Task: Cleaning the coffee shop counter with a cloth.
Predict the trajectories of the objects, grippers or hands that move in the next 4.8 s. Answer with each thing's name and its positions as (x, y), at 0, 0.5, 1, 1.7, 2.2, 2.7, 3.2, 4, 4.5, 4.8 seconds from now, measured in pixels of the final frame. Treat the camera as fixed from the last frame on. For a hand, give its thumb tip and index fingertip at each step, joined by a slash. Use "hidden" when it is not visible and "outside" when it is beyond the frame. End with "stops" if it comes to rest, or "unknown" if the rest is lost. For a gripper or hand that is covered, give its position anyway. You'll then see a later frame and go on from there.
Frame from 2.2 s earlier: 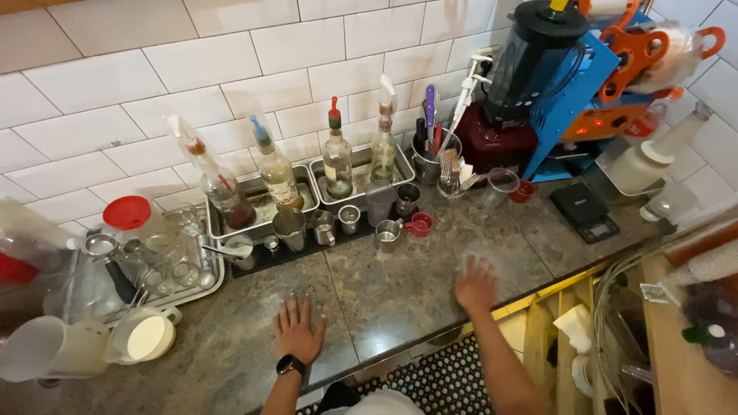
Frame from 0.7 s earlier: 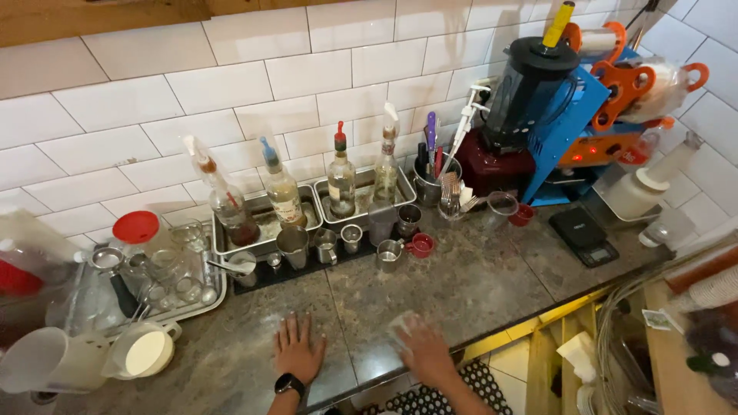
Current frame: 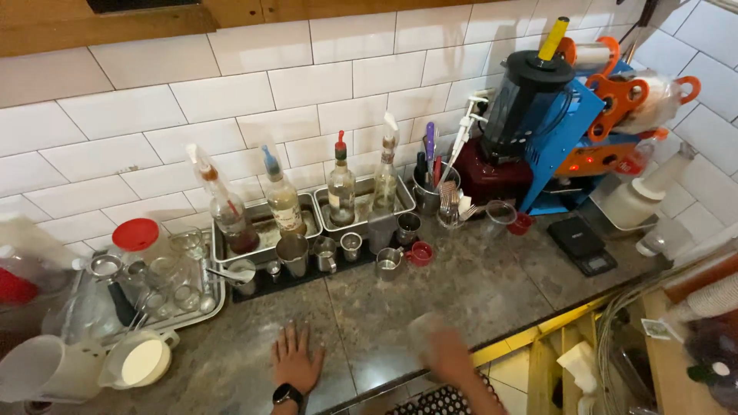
small grey cloth: (428, 334) (375, 345) (423, 310) (433, 306) (444, 309) (394, 343) (362, 331) (308, 371) (306, 349) (292, 375)
left hand: (324, 348)/(303, 326) (325, 343)/(305, 320) (326, 347)/(307, 321) (324, 346)/(304, 323) (321, 347)/(303, 323) (322, 347)/(302, 324) (316, 346)/(302, 325) (276, 378)/(262, 352) (273, 388)/(261, 361) (268, 388)/(258, 362)
right hand: (419, 347)/(412, 325) (369, 365)/(366, 339) (411, 310)/(420, 327) (414, 314)/(432, 313) (429, 316)/(442, 298) (382, 357)/(374, 332) (355, 348)/(352, 323) (299, 394)/(296, 368) (293, 364)/(295, 343) (290, 408)/(287, 377)

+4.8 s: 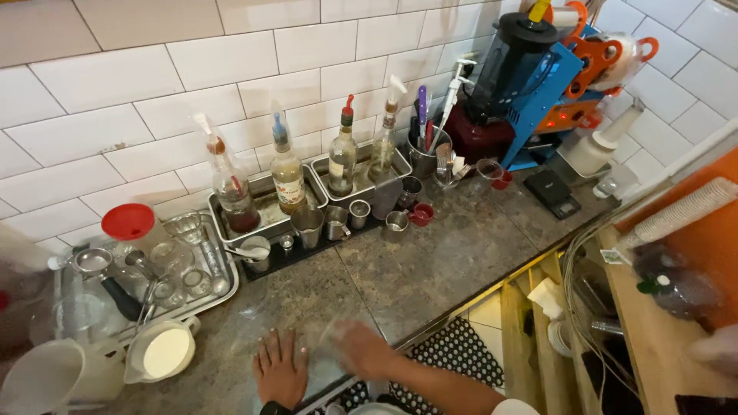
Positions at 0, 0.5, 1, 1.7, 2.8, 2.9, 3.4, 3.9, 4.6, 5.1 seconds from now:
small grey cloth: (336, 335) (322, 352) (337, 330) (376, 313) (392, 304) (414, 285) (424, 286) (456, 270) (491, 249) (465, 255)
left hand: (305, 354)/(288, 332) (301, 350)/(287, 333) (301, 350)/(285, 333) (305, 350)/(288, 331) (308, 349)/(288, 330) (310, 350)/(288, 331) (330, 339)/(304, 326) (428, 286)/(421, 266) (432, 281)/(420, 263) (427, 286)/(414, 269)
right hand: (341, 364)/(330, 339) (329, 379)/(311, 359) (332, 358)/(323, 332) (365, 330)/(366, 307) (385, 324)/(374, 301) (406, 301)/(408, 276) (412, 307)/(405, 283) (452, 288)/(447, 267) (485, 266)/(482, 245) (457, 271)/(454, 250)

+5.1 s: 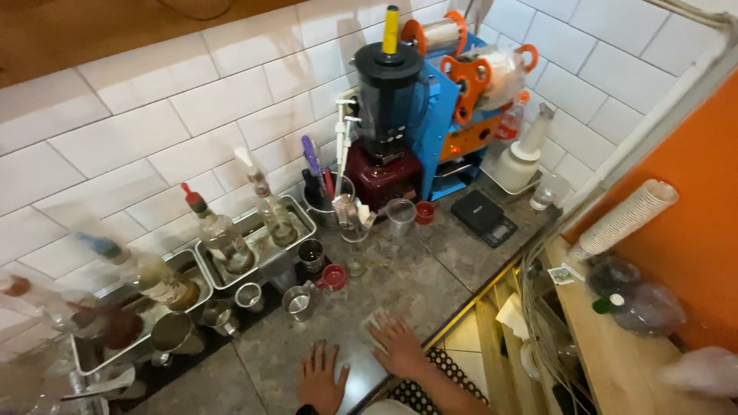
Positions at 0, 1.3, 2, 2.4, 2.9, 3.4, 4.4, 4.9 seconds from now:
small grey cloth: (381, 326) (438, 309) (433, 283) (468, 277) (468, 280) (446, 281) (430, 291) (434, 292)
left hand: (347, 367)/(334, 346) (369, 335)/(368, 313) (377, 328)/(372, 305) (385, 337)/(375, 303) (387, 330)/(378, 300) (410, 293)/(400, 270) (405, 294)/(395, 276) (388, 314)/(378, 293)
right hand: (373, 349)/(368, 322) (417, 316)/(426, 292) (419, 291)/(420, 272) (453, 283)/(455, 260) (451, 280)/(448, 263) (433, 295)/(428, 270) (427, 305)/(424, 278) (428, 310)/(421, 287)

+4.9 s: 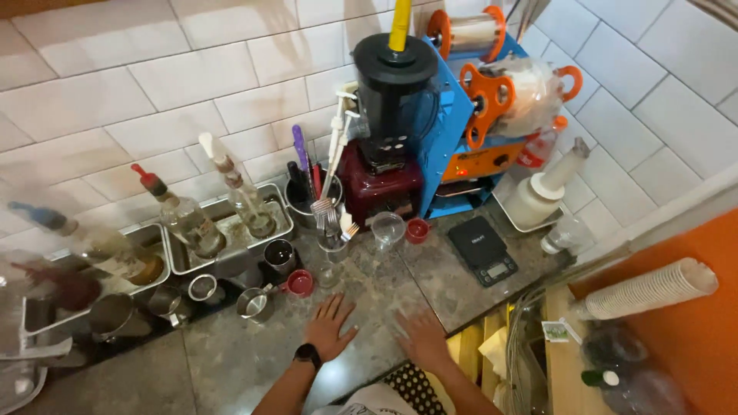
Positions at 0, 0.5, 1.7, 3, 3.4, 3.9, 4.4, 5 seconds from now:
small grey cloth: (408, 320) (382, 317) (397, 339) (425, 305) (444, 299) (461, 311) (451, 313) (452, 296)
left hand: (356, 329)/(352, 303) (349, 335)/(347, 309) (324, 342)/(324, 314) (364, 328)/(361, 304) (376, 330)/(373, 302) (379, 331)/(375, 306) stops
right hand: (396, 338)/(396, 311) (369, 337)/(370, 310) (377, 335)/(393, 314) (409, 309)/(413, 288) (432, 303)/(441, 282) (444, 317)/(449, 290) (432, 318)/(438, 294) (438, 301)/(444, 278)

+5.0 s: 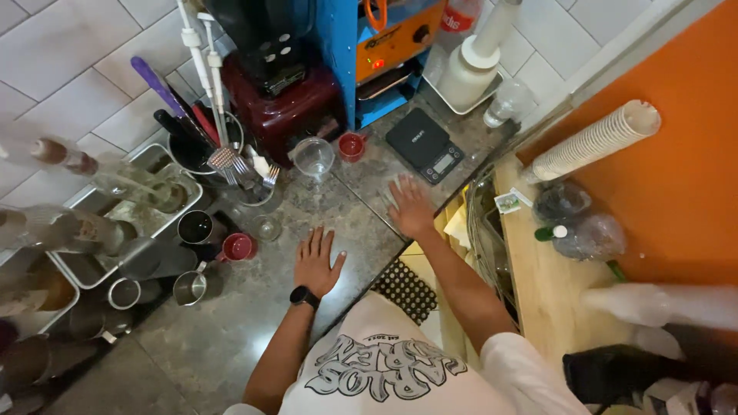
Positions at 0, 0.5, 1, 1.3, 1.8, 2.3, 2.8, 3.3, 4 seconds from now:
small grey cloth: (402, 195) (419, 201) (416, 197) (379, 224) (384, 213) (408, 207) (391, 229) (442, 220) (439, 145)
black digital scale: (424, 145) (424, 145) (424, 145) (424, 145) (424, 145) (424, 145) (421, 141) (409, 158) (380, 193)
left hand: (345, 254)/(332, 231) (347, 251)/(333, 229) (344, 252)/(332, 230) (344, 251)/(330, 230) (341, 248)/(326, 229) (373, 215)/(360, 194) (424, 167)/(406, 120) (413, 182)/(394, 138) (386, 218)/(366, 177)
right hand: (391, 205)/(389, 181) (406, 216)/(405, 189) (401, 210)/(400, 184) (362, 244)/(356, 217) (371, 228)/(367, 202) (396, 220)/(393, 197) (390, 252)/(379, 225) (438, 226)/(435, 208) (413, 153)/(427, 138)

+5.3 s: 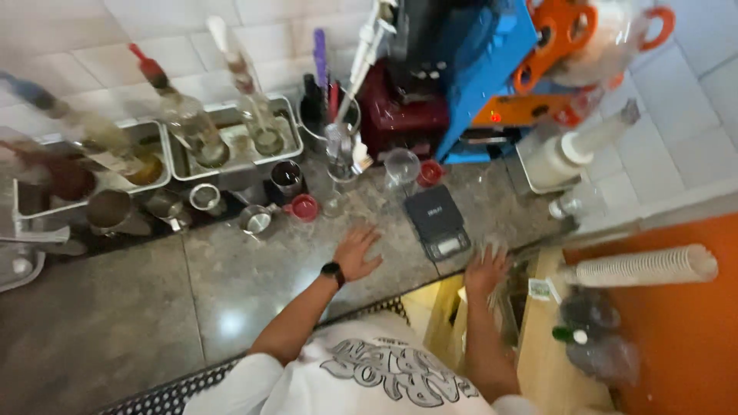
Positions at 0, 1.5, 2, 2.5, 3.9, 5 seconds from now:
small grey cloth: (489, 261) (374, 264) (348, 277) (325, 295) (237, 292) (65, 328)
left hand: (382, 257)/(379, 235) (243, 302)/(241, 280) (241, 299)/(237, 276) (233, 311)/(228, 287) (161, 333)/(155, 303) (106, 312)/(67, 307)
right hand: (477, 253)/(488, 242) (359, 271)/(361, 249) (334, 293)/(330, 271) (306, 306)/(320, 299) (212, 307)/(230, 281) (242, 312)/(262, 285)

